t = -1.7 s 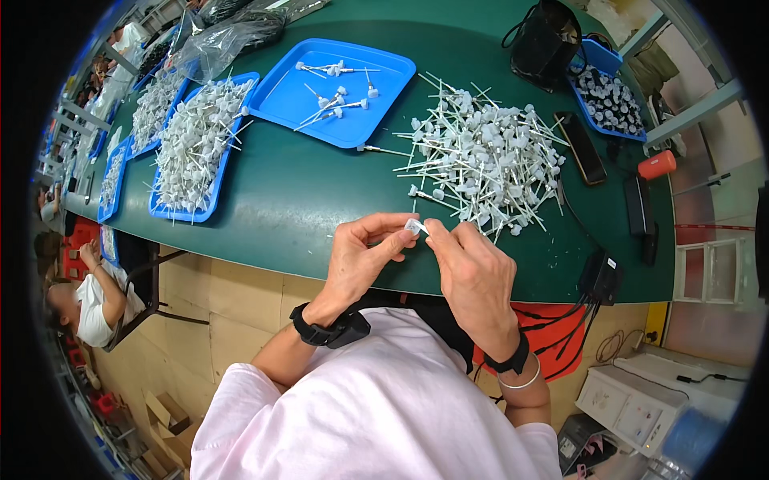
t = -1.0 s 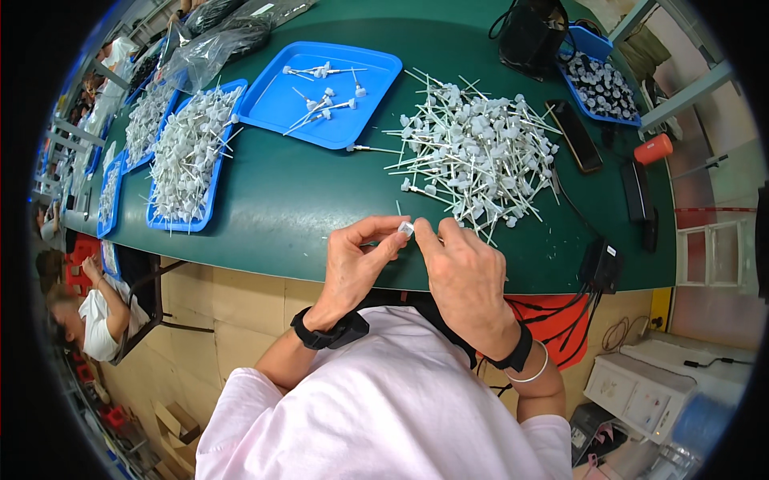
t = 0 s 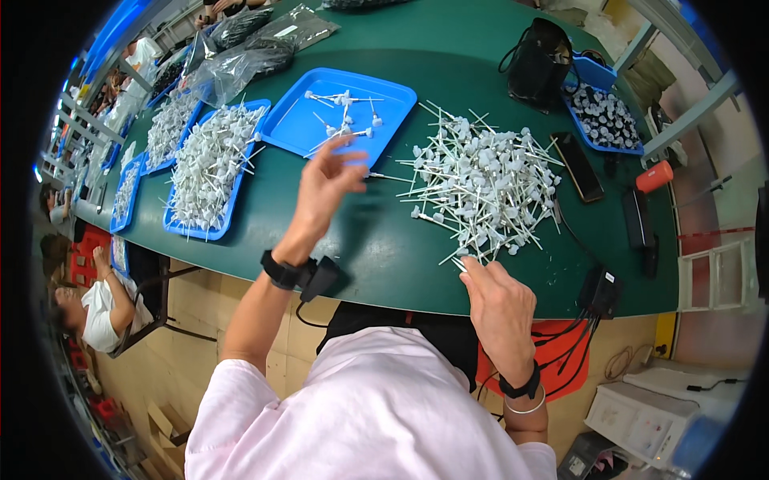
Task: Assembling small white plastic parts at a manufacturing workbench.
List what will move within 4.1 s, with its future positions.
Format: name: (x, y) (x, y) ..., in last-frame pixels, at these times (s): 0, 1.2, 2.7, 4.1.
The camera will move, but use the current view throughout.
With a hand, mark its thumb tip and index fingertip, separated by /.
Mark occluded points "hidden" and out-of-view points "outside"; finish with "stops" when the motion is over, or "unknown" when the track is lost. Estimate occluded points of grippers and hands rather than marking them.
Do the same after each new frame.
white-tipped tweezers: (461, 265) (427, 265) (425, 266) (430, 271)
white plastic part with thin stem: (346, 119) (367, 109) stops
white plastic part with thin stem: (421, 215) (412, 253) stops
left hand: (363, 165)/(359, 139) (413, 263)/(417, 249) (414, 270)/(419, 252) (413, 257)/(419, 247)
right hand: (466, 277)/(470, 264) (430, 278)/(434, 260) (432, 270)/(429, 266) (429, 281)/(435, 270)

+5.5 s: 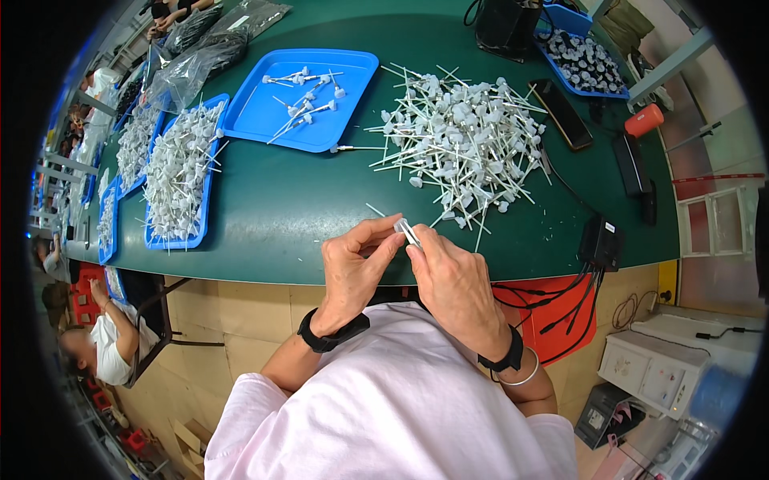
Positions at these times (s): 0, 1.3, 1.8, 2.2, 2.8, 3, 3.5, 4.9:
right hand: (412, 250)/(419, 235) (420, 250)/(415, 236) (423, 243)/(407, 246) (425, 240)/(409, 248) (422, 245)/(407, 247) (423, 244)/(407, 248) (420, 242)/(402, 245) (419, 256)/(420, 239)

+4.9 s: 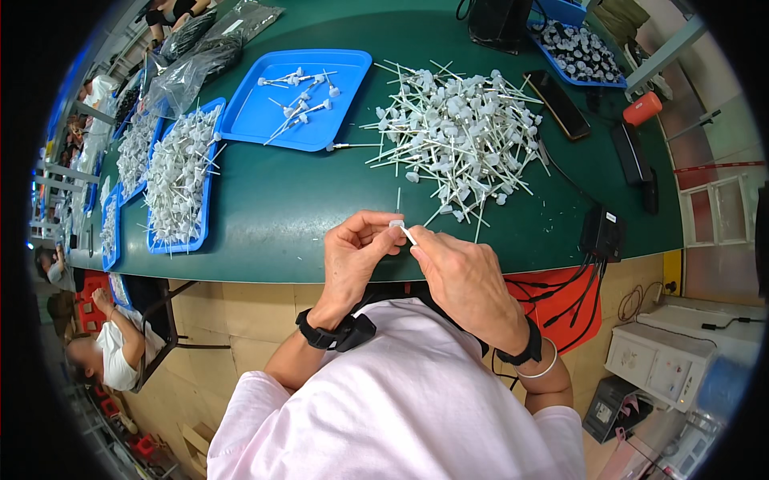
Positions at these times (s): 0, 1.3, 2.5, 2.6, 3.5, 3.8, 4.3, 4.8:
white-tipped tweezers: (410, 236) (426, 229) (407, 222) (406, 223) (428, 211) (431, 228) (416, 248) (423, 245)
white plastic part with thin stem: (396, 222) (393, 218) (392, 218) (391, 219) (381, 216) (387, 215) (365, 179) (307, 124)
left hand: (396, 229)/(399, 218) (394, 226)/(399, 209) (393, 226)/(402, 212) (394, 226)/(402, 213) (383, 218)/(393, 209) (386, 215)/(394, 210) (367, 192)/(372, 176) (312, 137)/(311, 116)
right hand: (417, 251)/(418, 234) (435, 244)/(433, 225) (432, 240)/(424, 221) (430, 243)/(422, 222) (442, 227)/(441, 210) (440, 239)/(443, 226) (421, 258)/(420, 239) (428, 252)/(424, 234)

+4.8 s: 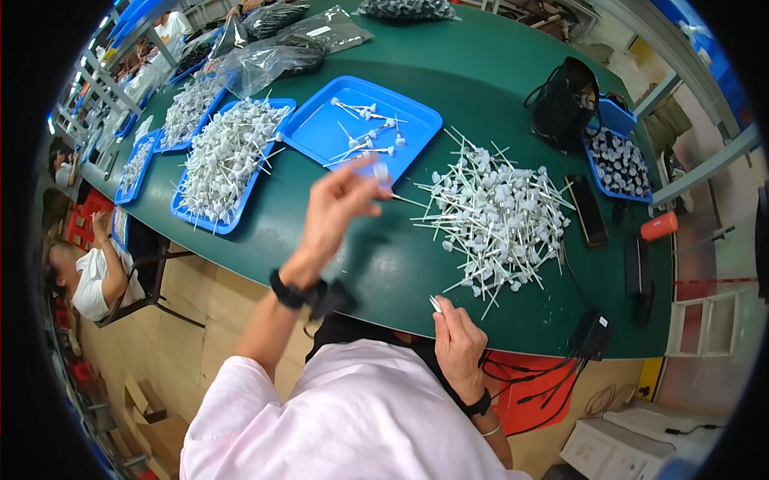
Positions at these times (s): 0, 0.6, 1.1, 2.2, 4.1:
white-tipped tweezers: (436, 306) (436, 308) (415, 297) (427, 284) (423, 284)
white plastic part with thin stem: (381, 173) (374, 129) stops
white plastic part with thin stem: (399, 198) (389, 183) (414, 270) stops
left hand: (376, 182)/(377, 160) (386, 210)/(384, 209) (410, 265)/(401, 228) (404, 272)/(418, 266) (413, 283)/(417, 268)
right hand: (439, 314)/(440, 298) (439, 316)/(439, 301) (410, 304)/(416, 289) (427, 293)/(430, 281) (427, 293)/(429, 280)

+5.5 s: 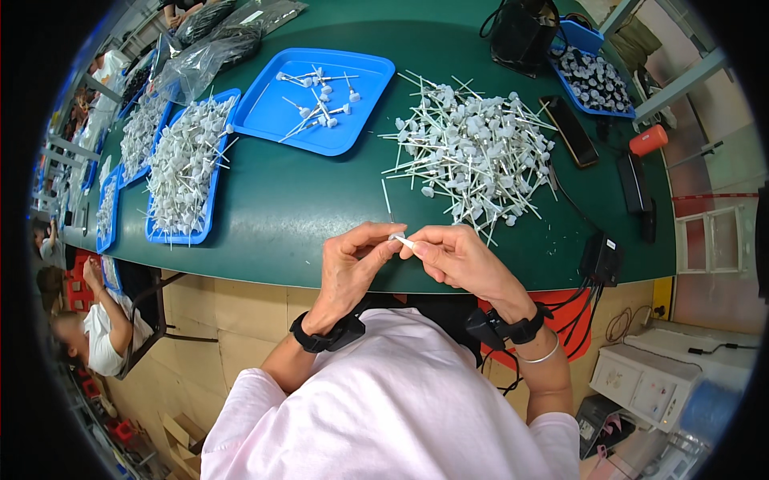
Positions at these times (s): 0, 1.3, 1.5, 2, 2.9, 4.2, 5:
right hand: (413, 243)/(406, 261) (410, 258)/(411, 239) unknown

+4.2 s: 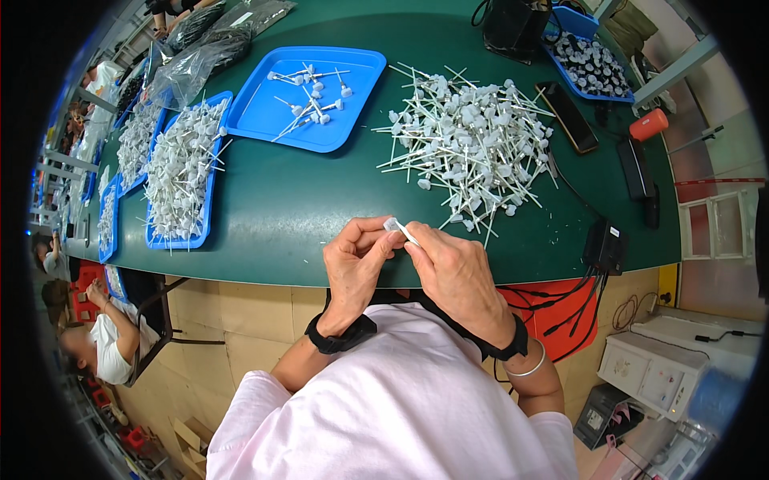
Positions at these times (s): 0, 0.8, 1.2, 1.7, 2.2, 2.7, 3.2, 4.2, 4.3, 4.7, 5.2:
right hand: (410, 247)/(414, 233) (410, 246)/(416, 233) (411, 246)/(415, 232) (415, 247)/(413, 231) (413, 246)/(415, 236) (414, 248)/(415, 242) (419, 238)/(403, 254) (416, 252)/(416, 236) stops

